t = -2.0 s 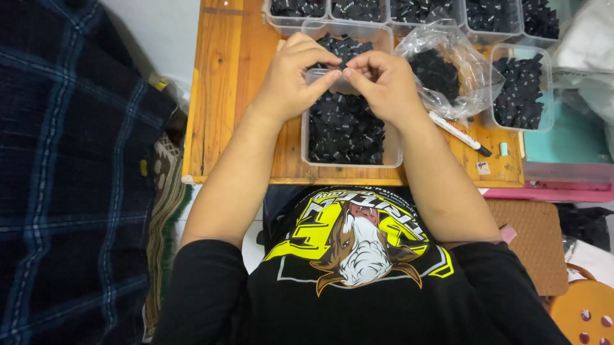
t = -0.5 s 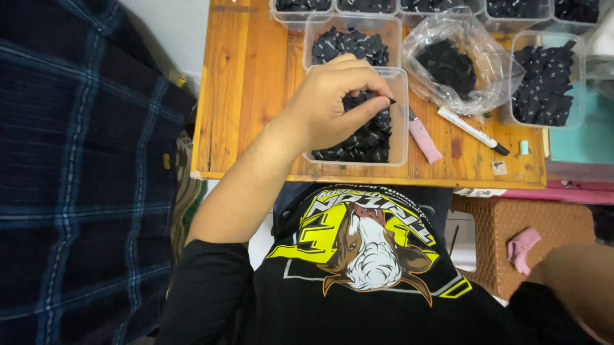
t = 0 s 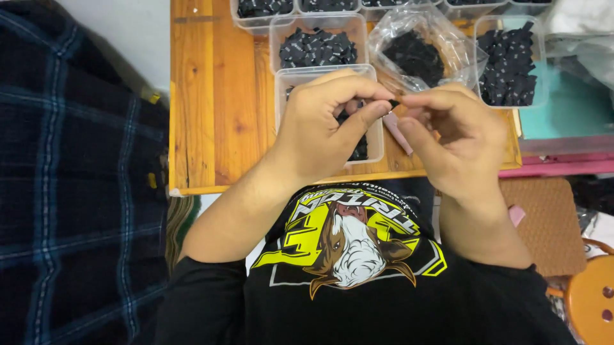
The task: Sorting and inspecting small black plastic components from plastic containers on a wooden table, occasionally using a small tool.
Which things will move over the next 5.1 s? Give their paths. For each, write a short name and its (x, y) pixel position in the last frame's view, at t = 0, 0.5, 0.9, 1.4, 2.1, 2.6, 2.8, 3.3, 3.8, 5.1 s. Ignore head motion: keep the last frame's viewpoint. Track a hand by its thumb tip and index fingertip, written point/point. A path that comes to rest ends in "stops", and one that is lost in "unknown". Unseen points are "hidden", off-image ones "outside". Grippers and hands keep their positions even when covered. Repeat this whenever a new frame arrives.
pink-handled thread snips: (395, 130) (395, 130) (395, 130) (395, 130) (395, 122) (429, 139) (461, 116) (456, 96) (453, 92) (451, 88)
small black tag: (393, 103) (396, 106) (398, 104) (399, 100) (407, 75) (424, 75) (436, 73) (449, 64) (452, 68) (448, 62)
left hand: (385, 104)/(391, 99) (388, 109)/(393, 104) (393, 110)/(395, 101) (392, 104)/(395, 101) (405, 73)/(405, 77) (421, 74)/(420, 79) (430, 75)/(430, 79) (443, 64)/(441, 68) (447, 68)/(447, 70) (439, 63)/(444, 64)
right hand: (404, 116)/(408, 99) (398, 110)/(402, 104) (400, 105)/(405, 108) (402, 106)/(406, 98) (393, 138)/(405, 133) (435, 143)/(421, 128) (464, 124)/(449, 109) (454, 90)/(453, 70) (450, 89)/(448, 76) (446, 83)/(448, 70)

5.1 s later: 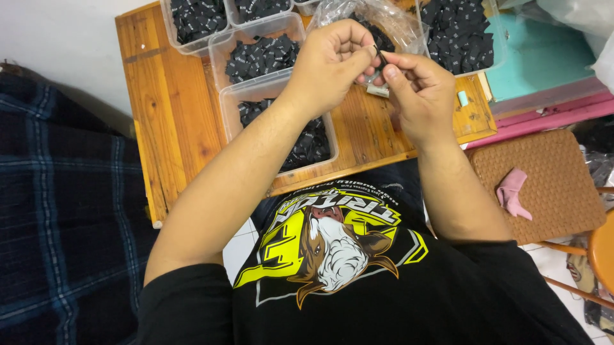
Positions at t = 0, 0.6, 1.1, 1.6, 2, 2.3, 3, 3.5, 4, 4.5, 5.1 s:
pink-handled thread snips: (389, 76) (388, 75) (388, 76) (388, 77) (388, 76) (387, 76) (390, 76) (388, 77) (390, 77) (388, 80) (391, 115)
small black tag: (377, 51) (377, 52) (377, 54) (378, 56) (377, 54) (377, 56) (377, 56) (377, 57) (378, 59) (378, 62) (366, 42)
left hand: (370, 54)/(373, 55) (370, 55)/(373, 56) (373, 57)/(373, 59) (373, 59)/(373, 61) (374, 57)/(372, 60) (376, 56)/(373, 61) (374, 60)/(374, 63) (376, 60)/(375, 65) (375, 61)/(375, 63) (377, 63)/(375, 69) (363, 44)/(363, 44)
right hand: (386, 71)/(385, 57) (385, 69)/(383, 57) (386, 72)/(385, 58) (386, 72)/(385, 62) (386, 72)/(385, 58) (385, 71)/(384, 59) (389, 71)/(386, 60) (385, 73)/(383, 60) (390, 71)/(386, 59) (384, 75)/(382, 63) (378, 112)/(380, 92)

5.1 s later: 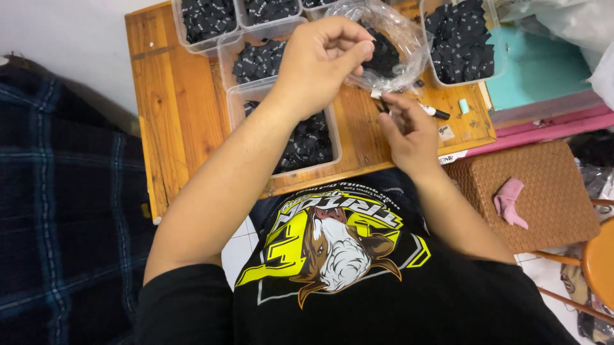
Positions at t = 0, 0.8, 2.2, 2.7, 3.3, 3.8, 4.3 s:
pink-handled thread snips: (395, 119) (362, 131) hidden hidden hidden hidden hidden
left hand: (371, 48)/(371, 48) (262, 44)/(260, 36) (245, 83)/(243, 80) (255, 101)/(250, 95) (257, 107)/(252, 93) (253, 100)/(249, 91) (254, 100)/(248, 91)
right hand: (382, 115)/(384, 96) (356, 131)/(354, 115) (264, 118)/(262, 115) (263, 100)/(264, 95) (264, 94)/(258, 82) (274, 98)/(253, 77) (274, 93)/(254, 75)

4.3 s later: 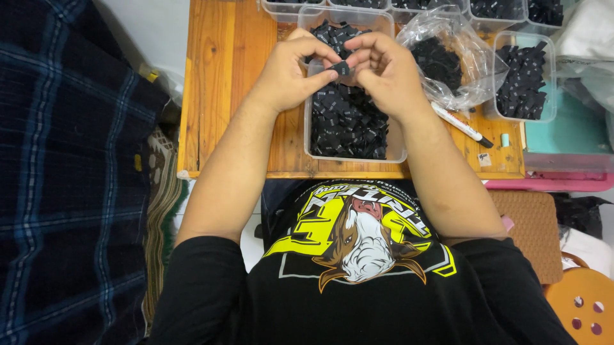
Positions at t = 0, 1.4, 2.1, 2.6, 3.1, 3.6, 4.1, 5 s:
pink-handled thread snips: hidden (426, 137) (451, 129) (464, 95) stops
small black tag: (341, 69) (364, 50) (443, 50) (453, 58) (468, 62) (462, 60) stops
left hand: (337, 74)/(338, 62) (361, 55)/(370, 45) (436, 51)/(443, 52) (449, 57)/(451, 61) (462, 59)/(462, 67) stops
right hand: (358, 73)/(347, 48) (431, 94)/(433, 76) (446, 134)/(444, 123) (454, 99)/(454, 89) (459, 94)/(455, 87) stops

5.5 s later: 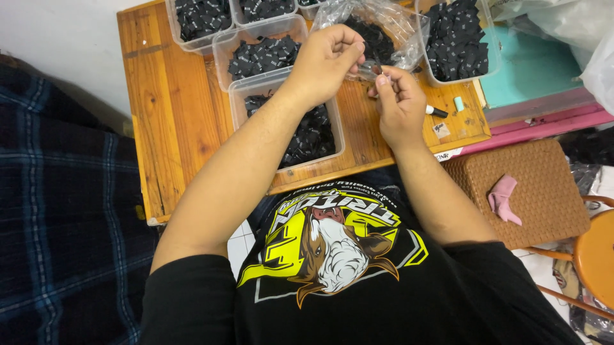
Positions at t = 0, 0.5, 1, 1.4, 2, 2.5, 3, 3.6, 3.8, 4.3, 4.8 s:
pink-handled thread snips: (382, 78) (380, 77) (384, 78) (384, 78) (384, 79) (395, 83) (395, 85) (390, 87) stops
small black tag: (366, 45) (369, 49) (368, 46) (372, 50) (373, 56) (340, 10) (308, 8) hidden hidden hidden hidden
left hand: (362, 45)/(365, 52) (366, 50)/(368, 56) (364, 48)/(365, 53) (368, 51)/(367, 57) (370, 58)/(371, 63) (339, 6)/(341, 15) (302, 8)/(300, 14) (265, 102)/(284, 100) (266, 117)/(283, 114) (277, 119)/(280, 122) (268, 75)/(268, 76)
right hand: (382, 79)/(377, 73) (380, 78)/(375, 71) (384, 78)/(378, 72) (384, 80)/(380, 73) (385, 81)/(380, 73) (395, 87)/(389, 75) (392, 89)/(394, 76) (388, 91)/(389, 80) stops

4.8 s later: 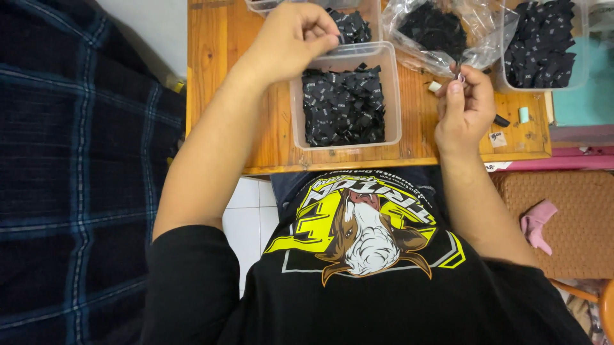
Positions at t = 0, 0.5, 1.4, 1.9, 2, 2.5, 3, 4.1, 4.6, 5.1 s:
pink-handled thread snips: (460, 80) (458, 80) (457, 79) (457, 79) (457, 79) (454, 79) (455, 78) (410, 81) (405, 80) (400, 87)
small black tag: (340, 39) (336, 11) hidden hidden hidden hidden hidden hidden hidden hidden
small black tag: hidden hidden hidden (338, 78) (339, 74) (352, 67) (355, 62) (379, 66) (382, 47) (381, 47)
left hand: (337, 42)/(337, 43) (331, 13)/(332, 22) (305, 87)/(311, 96) (335, 82)/(332, 81) (337, 79)/(334, 78) (352, 72)/(346, 73) (355, 68)/(353, 73) (379, 74)/(377, 74) (379, 56)/(382, 55) (378, 55)/(379, 52)
right hand: (457, 83)/(460, 71) (455, 83)/(459, 71) (454, 83)/(458, 70) (454, 83)/(458, 70) (453, 83)/(458, 69) (451, 82)/(456, 69) (450, 82)/(455, 67) (385, 78)/(385, 81) (372, 89)/(382, 71) (374, 90)/(385, 93)

